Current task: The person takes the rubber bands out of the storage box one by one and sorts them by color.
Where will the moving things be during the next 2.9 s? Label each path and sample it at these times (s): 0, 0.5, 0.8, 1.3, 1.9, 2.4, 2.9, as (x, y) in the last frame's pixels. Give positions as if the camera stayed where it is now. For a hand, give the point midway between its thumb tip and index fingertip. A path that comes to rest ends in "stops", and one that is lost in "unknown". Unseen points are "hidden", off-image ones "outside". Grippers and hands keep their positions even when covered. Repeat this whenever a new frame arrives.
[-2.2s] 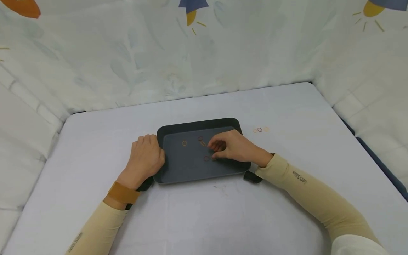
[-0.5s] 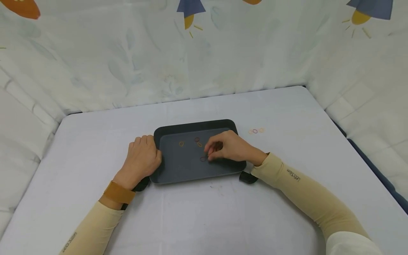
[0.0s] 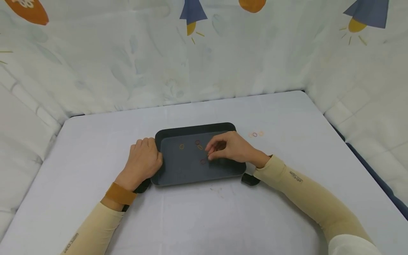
yellow rubber band: (209, 157) (216, 153) (227, 146) (245, 136) (264, 128) (268, 131) (266, 133)
right hand: (202, 157) (211, 152) (223, 144) (241, 133) (261, 125) (264, 127) (263, 130)

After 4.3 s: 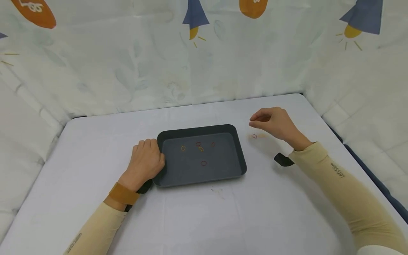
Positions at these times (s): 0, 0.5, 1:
right hand: (245, 123) (215, 126) (190, 142)

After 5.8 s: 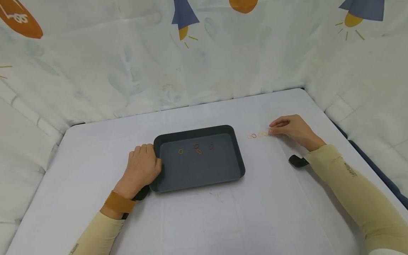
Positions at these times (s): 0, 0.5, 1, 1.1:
right hand: (265, 129) (264, 130) (262, 123) (260, 122)

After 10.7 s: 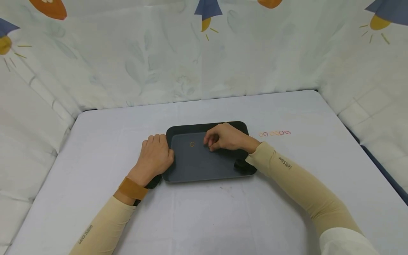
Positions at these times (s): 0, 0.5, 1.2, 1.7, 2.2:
yellow rubber band: (210, 147) (212, 145) (223, 137) (236, 132) (253, 128)
right hand: (201, 148) (205, 146) (216, 133) (230, 128) (248, 125)

